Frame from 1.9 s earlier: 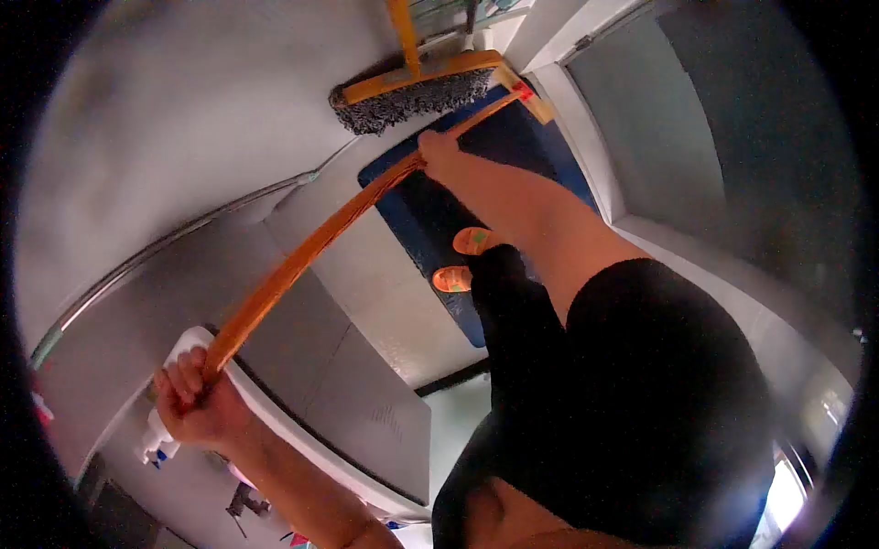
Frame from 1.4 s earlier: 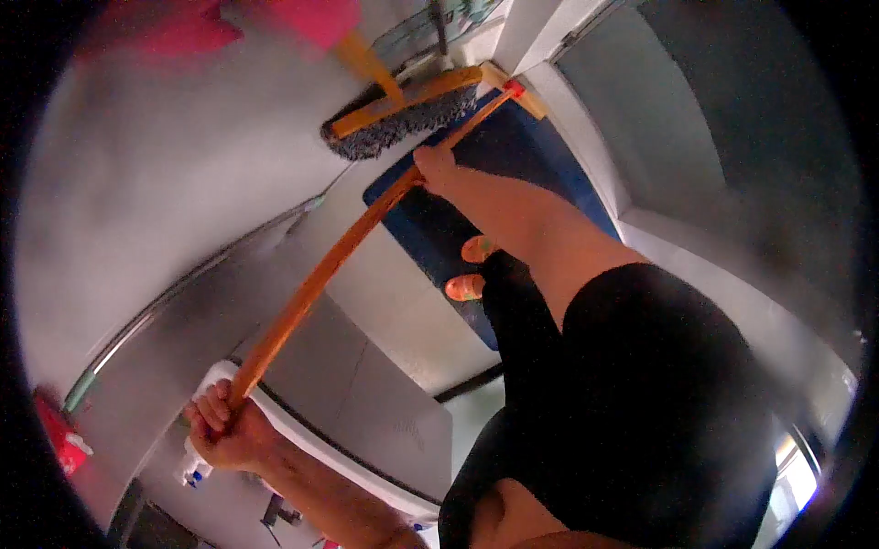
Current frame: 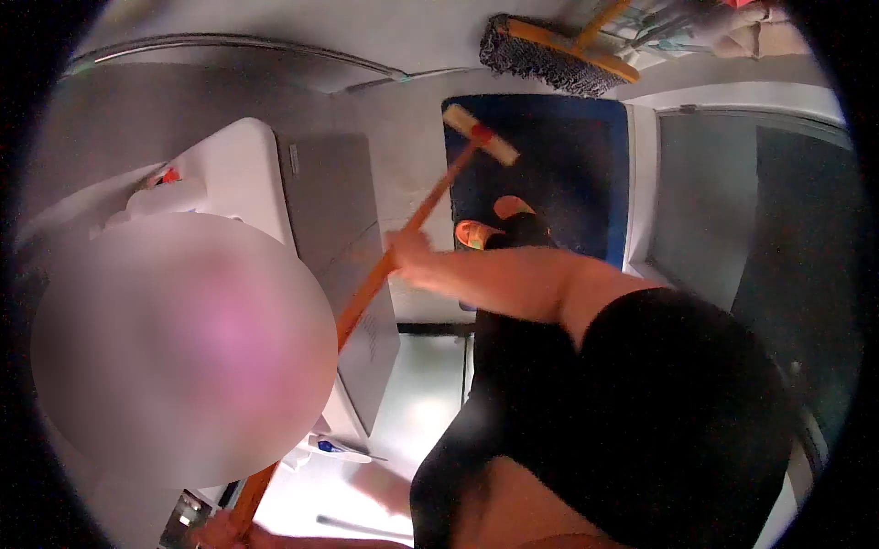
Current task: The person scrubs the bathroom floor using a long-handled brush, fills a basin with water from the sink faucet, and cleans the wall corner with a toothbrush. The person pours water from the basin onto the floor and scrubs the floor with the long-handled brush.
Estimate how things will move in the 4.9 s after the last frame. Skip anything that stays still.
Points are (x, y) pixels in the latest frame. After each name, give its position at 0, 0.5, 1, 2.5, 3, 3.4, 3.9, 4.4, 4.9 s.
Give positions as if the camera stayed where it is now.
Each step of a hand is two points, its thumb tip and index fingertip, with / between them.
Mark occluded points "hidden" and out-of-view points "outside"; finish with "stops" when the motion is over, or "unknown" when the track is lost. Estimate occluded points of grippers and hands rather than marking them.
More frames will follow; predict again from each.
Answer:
long wooden-handled scrub brush: (382, 272) (351, 294) (499, 239) (373, 172) (209, 214) (205, 215) (112, 239) (109, 467) (254, 534)
metal floor squeegee with green grip: (261, 41) (261, 41) (261, 41) (261, 41) (261, 41) (258, 39) outside outside (688, 75)
left hand: (208, 540)/(226, 548) (179, 539)/outside outside (120, 419)/(124, 425) unknown
right hand: (390, 244)/(393, 241) (370, 255)/(367, 260) (496, 193)/(495, 197) (420, 147)/(424, 152) (357, 108)/(362, 105) (217, 52)/(234, 37) (304, 27)/(315, 20) (456, 14)/(459, 12) (592, 105)/(591, 96)

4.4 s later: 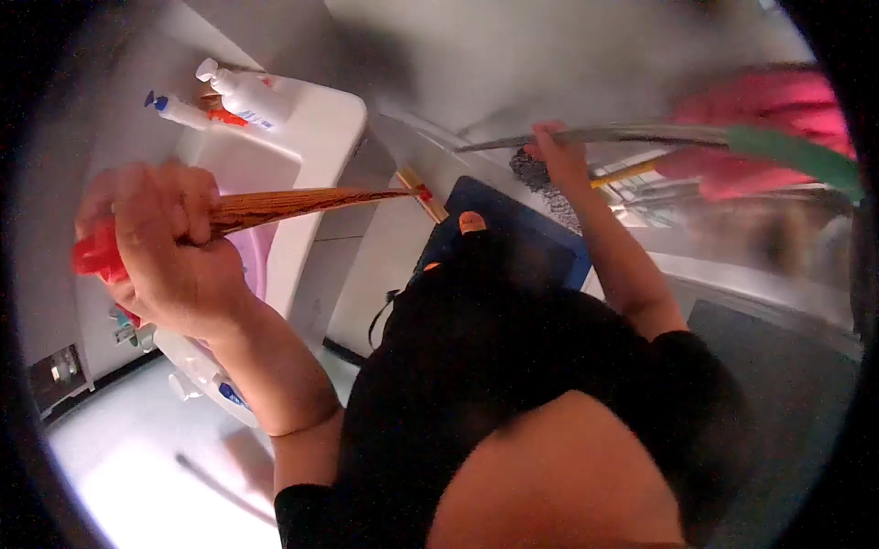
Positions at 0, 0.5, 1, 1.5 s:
long wooden-handled scrub brush: (316, 200) (286, 352) (270, 431) (368, 436)
metal floor squeegee with green grip: (597, 135) (646, 238) (787, 284) (803, 300)
left hand: (132, 182)/(127, 194) (154, 379)/(142, 378) (143, 417)/(142, 415) (194, 457)/(184, 445)
right hand: (533, 137)/(535, 136) (575, 229)/(577, 224) (773, 305)/(771, 303) (832, 312)/(827, 307)

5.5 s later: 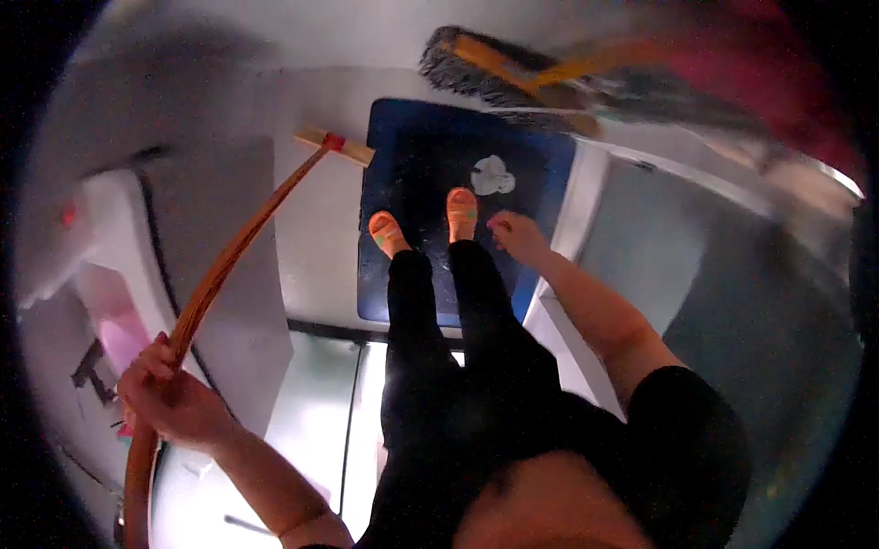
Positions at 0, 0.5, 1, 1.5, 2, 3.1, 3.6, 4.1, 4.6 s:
long wooden-handled scrub brush: (231, 254) (244, 252) (251, 251) (190, 323) (226, 391) (259, 405) (252, 400) (251, 392) (253, 388)
white hand fan with black handle: (492, 176) (473, 168) (461, 163) (271, 149) hidden (75, 331) (97, 323) stops
dark metal faucet lever: hidden hidden hidden (82, 370) (82, 370) (82, 370) (82, 370) (82, 370) (87, 387)

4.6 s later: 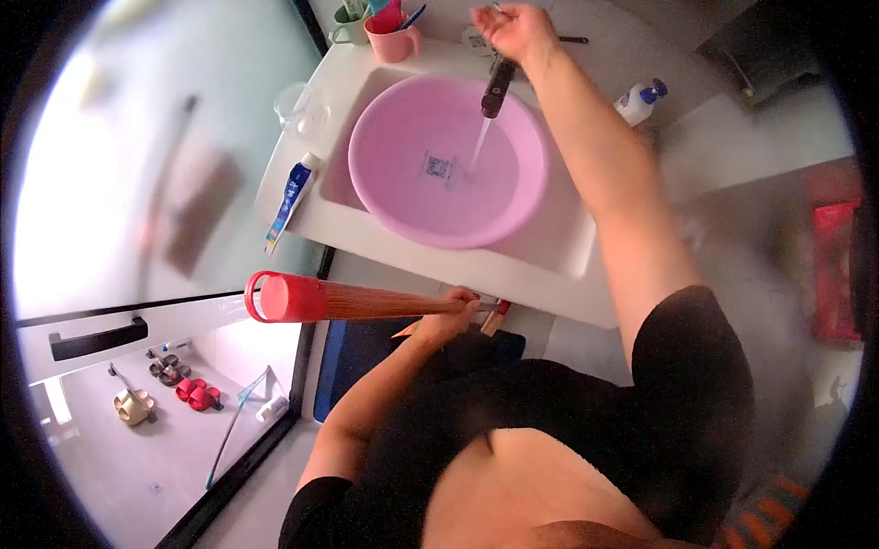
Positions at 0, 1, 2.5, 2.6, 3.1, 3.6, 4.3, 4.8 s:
long wooden-handled scrub brush: (419, 305) (416, 284) (573, 317) stops
pink plastic basin: (448, 162) (448, 162) (452, 160) (446, 159) (447, 158) (464, 216) (424, 340) (402, 414)
dark metal faucet lever: (500, 19) (538, 30) (538, 30) (538, 30) hidden hidden hidden hidden
left hand: (475, 305)/(471, 305) (493, 321)/(493, 303) (387, 185)/(363, 166) (377, 166)/(353, 155) (359, 161)/(350, 155) (375, 183)/(367, 177) (359, 315)/(358, 297) (392, 368)/(391, 360)
right hand: (498, 9)/(480, 11) (478, 90)/(479, 65) (626, 274)/(628, 267) (560, 242)/(574, 218) (543, 152)/(550, 149) (592, 207)/(590, 202) (465, 457)/(470, 453) (407, 476)/(405, 474)

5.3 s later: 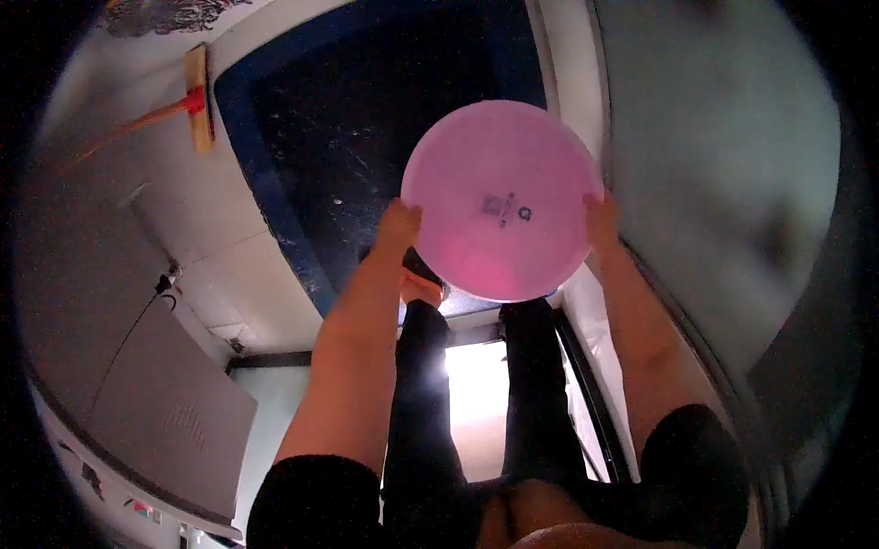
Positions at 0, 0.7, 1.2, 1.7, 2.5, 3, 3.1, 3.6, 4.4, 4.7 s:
pink plastic basin: (503, 202) (482, 182) (449, 225) (555, 235) (533, 175) (544, 133) (556, 105) (506, 142) (436, 215) (411, 252)
left hand: (417, 207)/(400, 206) (399, 230)/(383, 225) (344, 255)/(335, 265) (427, 280)/(412, 265) (411, 472)/(397, 464) (426, 504)/(414, 496) (408, 485)/(399, 474) (399, 486)/(389, 474) (444, 496)/(434, 485) (448, 496)/(437, 485)
right hand: (585, 197)/(590, 193) (572, 170)/(577, 170) (548, 268)/(549, 237) (649, 292)/(647, 278) (612, 158)/(607, 121) (663, 109)/(654, 81) (666, 74)/(656, 50) (587, 113)/(556, 57) (505, 163)/(458, 125) (484, 247)/(435, 228)

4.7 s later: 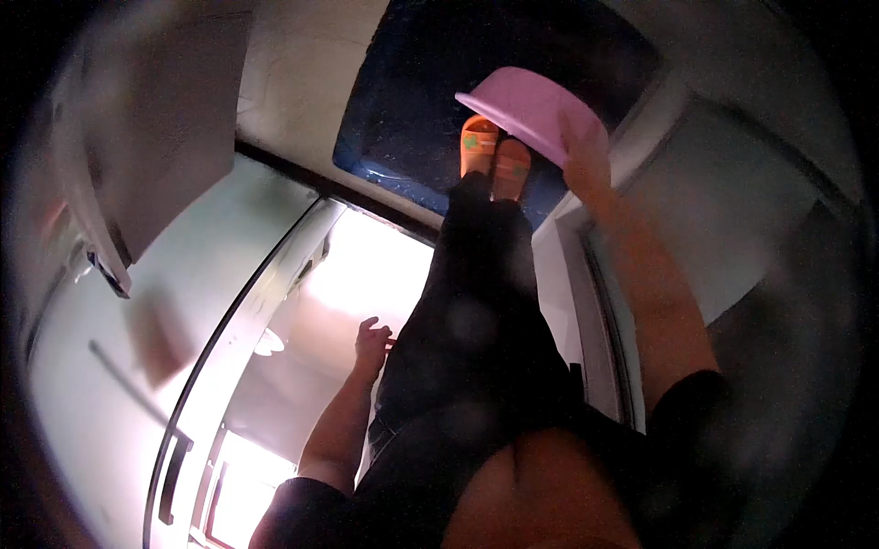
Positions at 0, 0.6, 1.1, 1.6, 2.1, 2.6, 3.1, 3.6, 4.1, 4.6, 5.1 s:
long wooden-handled scrub brush: outside outside outside outside outside outside outside outside hidden hidden (417, 119)
pink plastic basin: (536, 115) (612, 127) outside hidden hidden hidden hidden hidden hidden hidden hidden
left hand: (387, 330)/(377, 319) (376, 347)/(367, 336) (311, 280)/(306, 270) (225, 284)/(228, 282) (307, 274)/(318, 278) (317, 289)/(337, 301) unknown
right hand: (573, 146)/(564, 114) (634, 147)/(634, 111) (613, 16)/outside unknown

